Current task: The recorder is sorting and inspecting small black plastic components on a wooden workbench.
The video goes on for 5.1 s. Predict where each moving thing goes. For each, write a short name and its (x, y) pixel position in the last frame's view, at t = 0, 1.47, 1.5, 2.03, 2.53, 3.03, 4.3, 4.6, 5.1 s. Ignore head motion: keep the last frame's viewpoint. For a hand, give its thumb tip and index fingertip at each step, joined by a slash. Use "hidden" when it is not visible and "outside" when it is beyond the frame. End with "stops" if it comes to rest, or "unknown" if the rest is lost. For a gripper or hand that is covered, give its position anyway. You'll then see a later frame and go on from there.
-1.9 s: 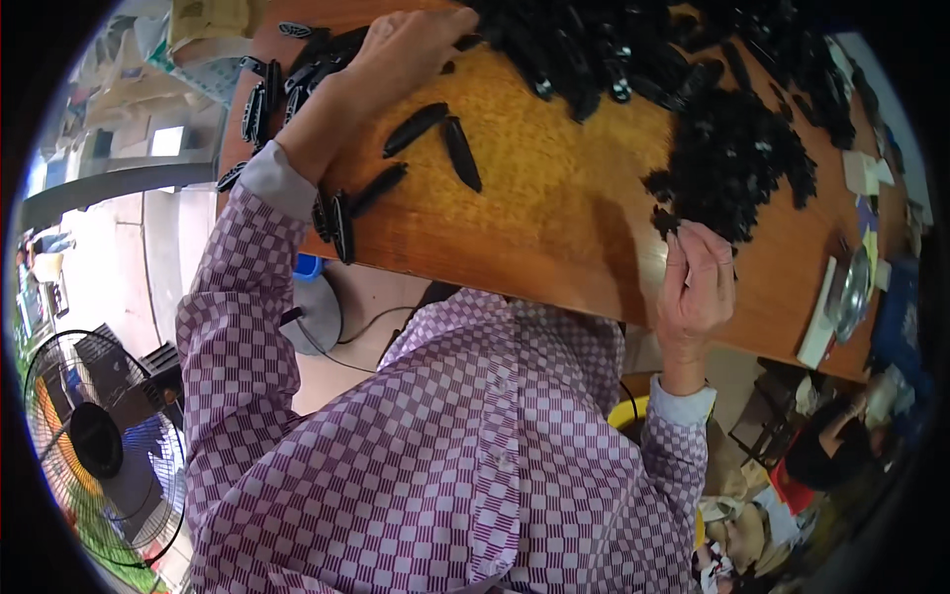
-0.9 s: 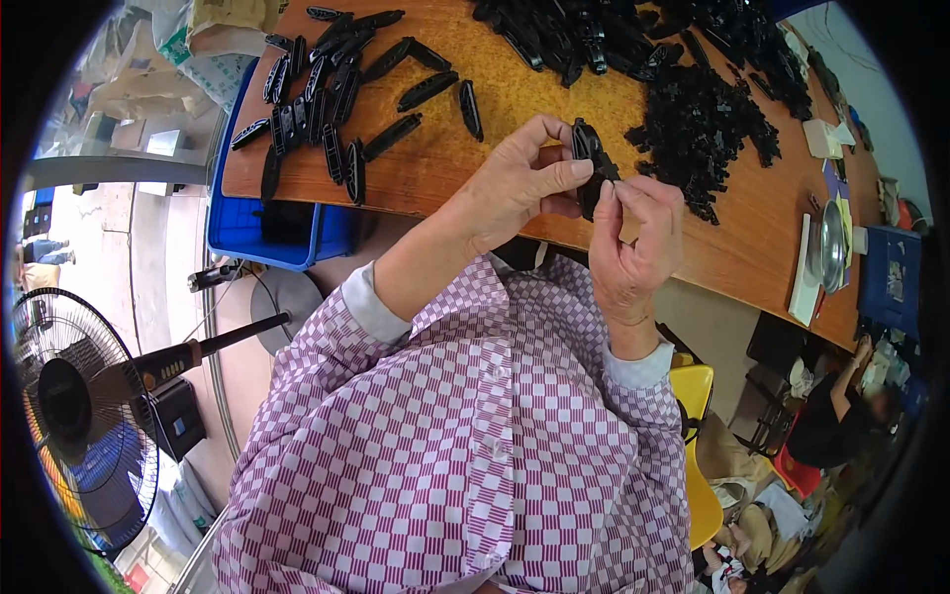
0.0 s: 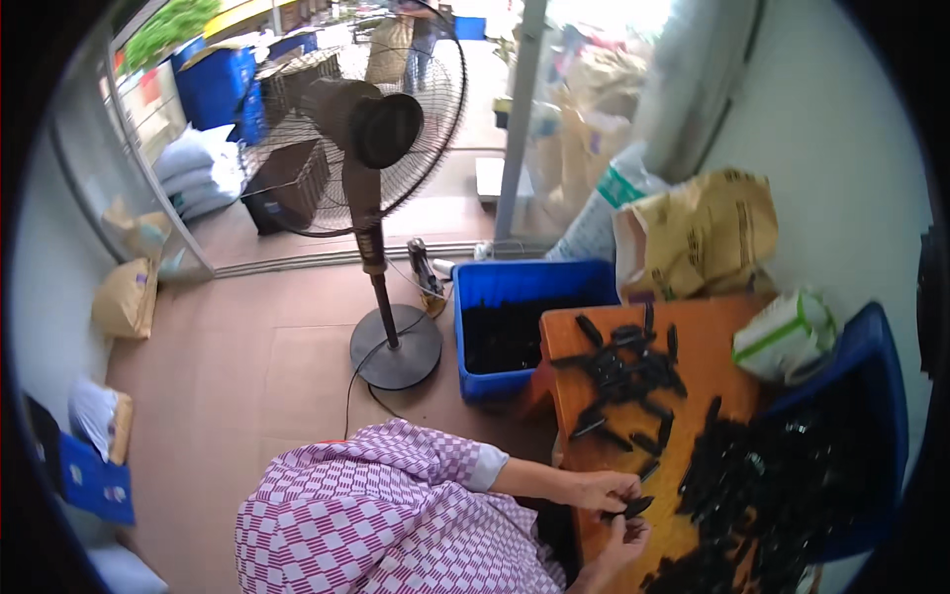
black oblong plastic shell: (629, 508) (594, 543) (596, 543) hidden hidden hidden hidden hidden hidden
bunch of black oblong plastic shells: (626, 374) (626, 374) (626, 374) (631, 367) (610, 331) (615, 307) hidden hidden hidden
black oblong plastic shell: hidden (714, 401) (714, 401) (714, 401) (714, 401) (714, 401) (714, 401) (712, 402) (694, 436)
left hand: (622, 509)/(632, 502) (579, 553)/(612, 535) (579, 551)/(613, 534) (599, 431)/(616, 428) (577, 369)/(594, 364) (570, 297)/(575, 273) (680, 356)/(698, 353) (696, 385)/(707, 389) (688, 421)/(689, 420)
right hand: (621, 518)/(627, 521) (586, 550)/(607, 539) (588, 549)/(610, 537) (632, 439)/(674, 421) (608, 371)/(634, 354) (596, 308)/(612, 301) (657, 517)/(667, 511) (666, 565)/(671, 558) (679, 551)/(679, 550)

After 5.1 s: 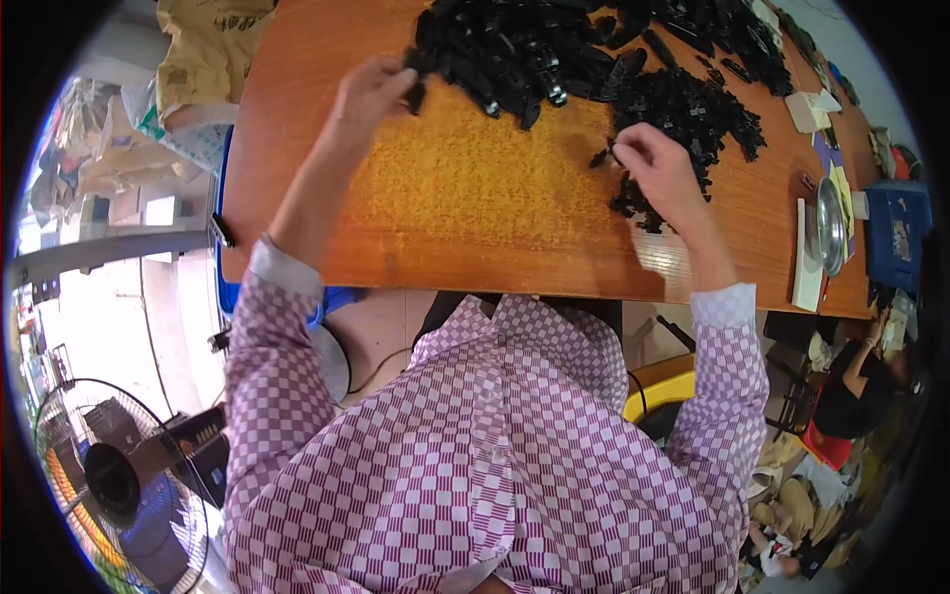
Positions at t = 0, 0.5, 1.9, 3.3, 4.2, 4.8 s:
black oblong plastic shell: (414, 89) (543, 219) (556, 245) hidden (516, 266) (530, 268)
small black clip: (610, 150) (590, 198) hidden hidden hidden hidden
black oblong plastic shell: hidden hidden hidden (563, 76) (558, 232) (561, 227)
small black clip: hidden hidden hidden (640, 149) (593, 215) (579, 216)
left hand: (408, 79)/(409, 76) (531, 195)/(540, 194) (559, 262)/(559, 213) (554, 88)/(566, 60) (558, 196)/(552, 198) (565, 204)/(561, 197)
right hand: (617, 153)/(616, 151) (595, 204)/(595, 200) (567, 250)/(567, 211) (642, 144)/(636, 131) (597, 229)/(595, 220) (581, 222)/(580, 221)

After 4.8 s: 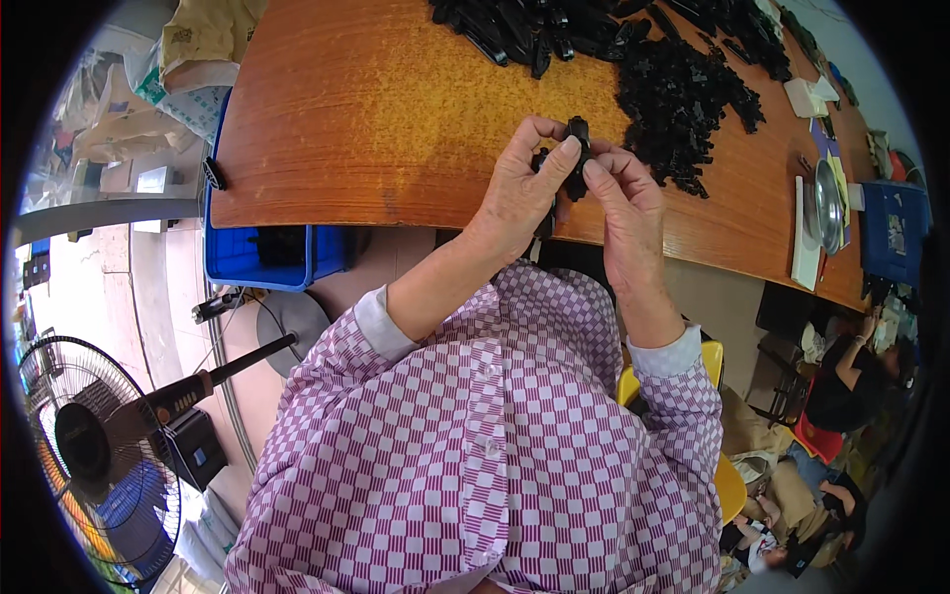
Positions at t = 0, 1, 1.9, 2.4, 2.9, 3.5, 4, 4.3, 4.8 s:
black oblong plastic shell: (543, 200) (560, 166) (476, 152) (277, 105) stops
black oblong plastic shell: (576, 157) (578, 144) (519, 120) (420, 74) stops
black oblong plastic shell: hidden hidden hidden (545, 60) (549, 71) (575, 102) (603, 132) (601, 134) (603, 159)
small black clip: hidden hidden hidden (709, 169) (692, 155) (690, 138) (618, 136) hidden hidden
left hand: (576, 145)/(571, 143) (584, 177)/(570, 131) (513, 153)/(518, 107) (513, 79)/(506, 58) (537, 75)/(532, 55) (570, 100)/(568, 93) (592, 128)/(596, 120) (595, 137)/(595, 125) (595, 193)/(605, 128)
right hand: (592, 166)/(590, 166) (589, 160)/(589, 161) (618, 158)/(621, 129) (694, 157)/(704, 161) (684, 152)/(692, 148) (696, 136)/(693, 133) (626, 142)/(626, 140) (616, 145)/(616, 140) (599, 171)/(600, 147)

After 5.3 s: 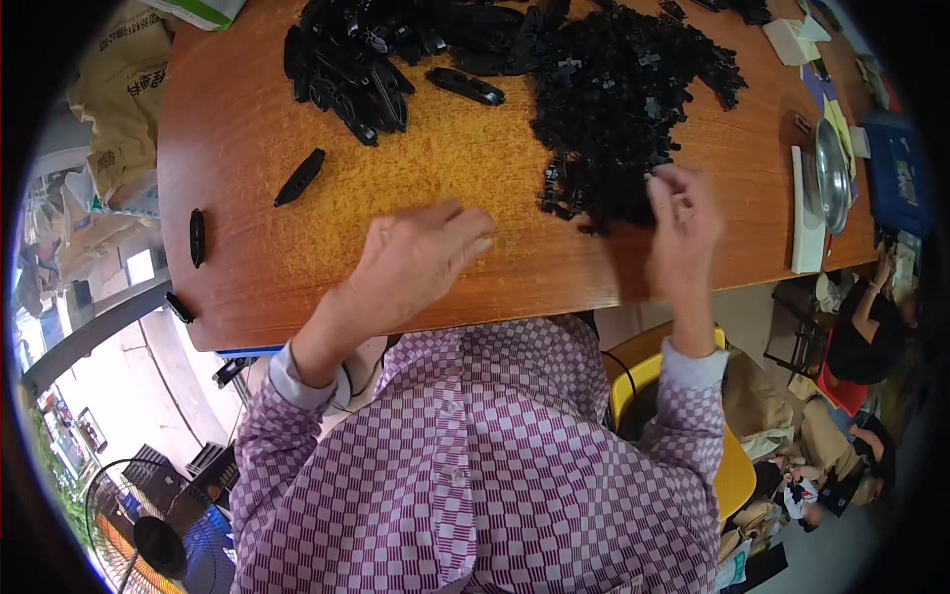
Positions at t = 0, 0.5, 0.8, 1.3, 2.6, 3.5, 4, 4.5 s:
black oblong plastic shell: (408, 202) (310, 193) stops
black oblong plastic shell: (465, 86) (486, 97) (480, 99) (500, 228) (516, 236) (301, 177) stops
small black clip: hidden (670, 160) (684, 152) (599, 192) hidden hidden hidden hidden
black oblong plastic shell: hidden hidden hidden hidden hidden hidden (506, 86) (482, 199)
small black clip: hidden hidden hidden hidden hidden (562, 144) (597, 161) (512, 207)
left hand: (485, 243)/(484, 226) (455, 90)/(483, 75) (456, 100)/(464, 87) (520, 217)/(517, 187) (524, 258)/(524, 188) (491, 78)/(499, 64) (492, 107)/(488, 88) (497, 226)/(490, 164)
right hand: (648, 189)/(651, 173) (666, 164)/(672, 153) (678, 152)/(684, 147) (607, 204)/(606, 191) (514, 247)/(516, 211) (571, 149)/(571, 139) (609, 158)/(605, 154) (527, 215)/(527, 207)

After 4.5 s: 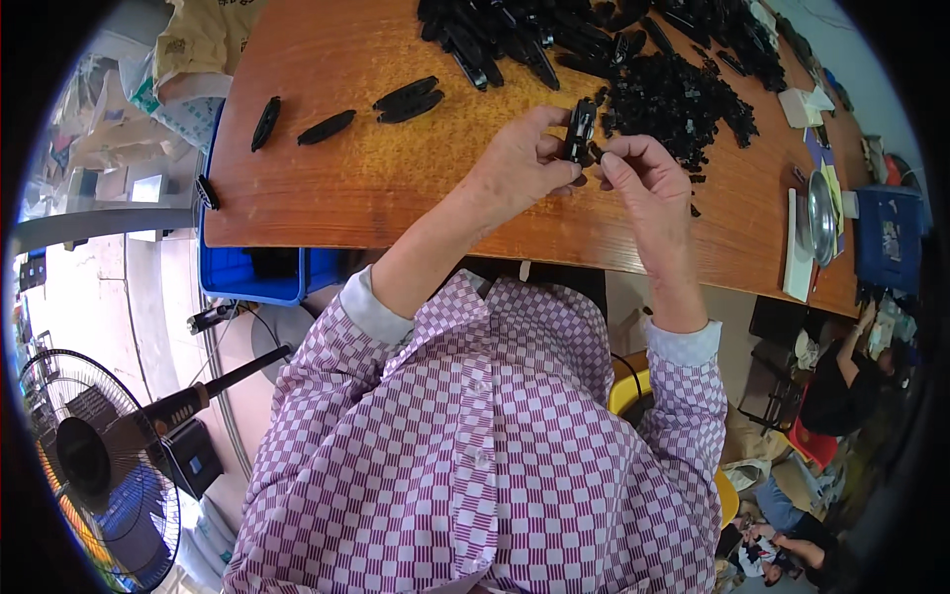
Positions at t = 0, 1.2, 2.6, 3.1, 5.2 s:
black oblong plastic shell: (579, 137) (581, 172) (485, 135) stops
black oblong plastic shell: (537, 62) (537, 62) (595, 171) (582, 244) (600, 210)
small black clip: hidden hidden (636, 170) (602, 217) hidden
left hand: (579, 167)/(577, 125) (566, 199)/(585, 148) (588, 155)/(589, 157) (580, 194)/(598, 212) (601, 239)/(613, 170)
right hand: (607, 159)/(608, 154) (584, 187)/(581, 169) (651, 190)/(651, 180) (627, 222)/(621, 218) (594, 222)/(604, 188)

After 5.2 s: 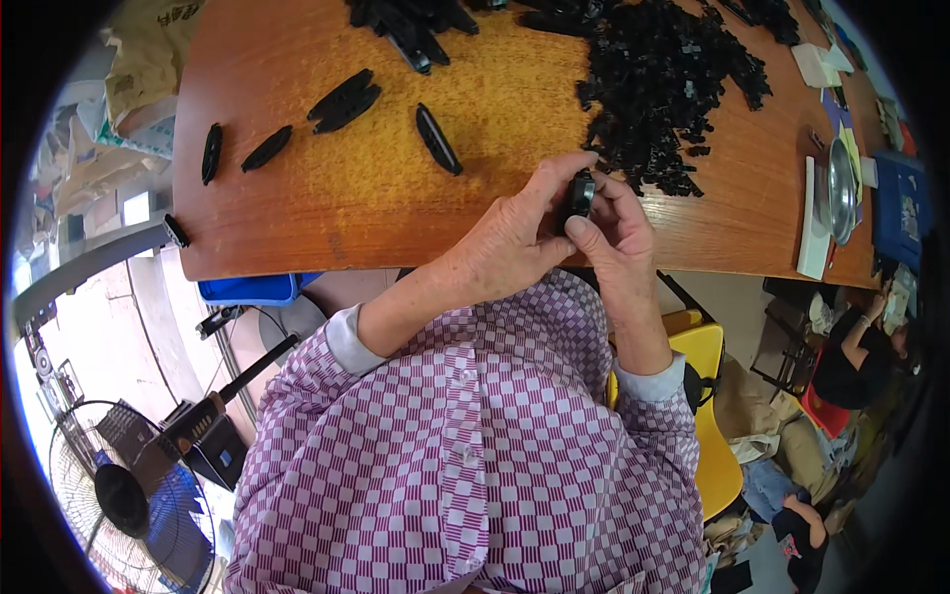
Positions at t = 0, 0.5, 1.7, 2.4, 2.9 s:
black oblong plastic shell: (577, 199) hidden (348, 136) stops
black oblong plastic shell: hidden hidden (487, 138) (567, 188) (575, 185)
small black clip: hidden hidden (655, 191) (585, 194) hidden
left hand: (576, 238)/(586, 156) (503, 160)/(514, 131) (494, 147)/(510, 114) (556, 203)/(579, 157) (567, 204)/(583, 157)
right hand: (567, 220)/(579, 175) (697, 179)/(701, 151) (657, 205)/(660, 203) (592, 207)/(597, 207) (585, 209)/(595, 203)

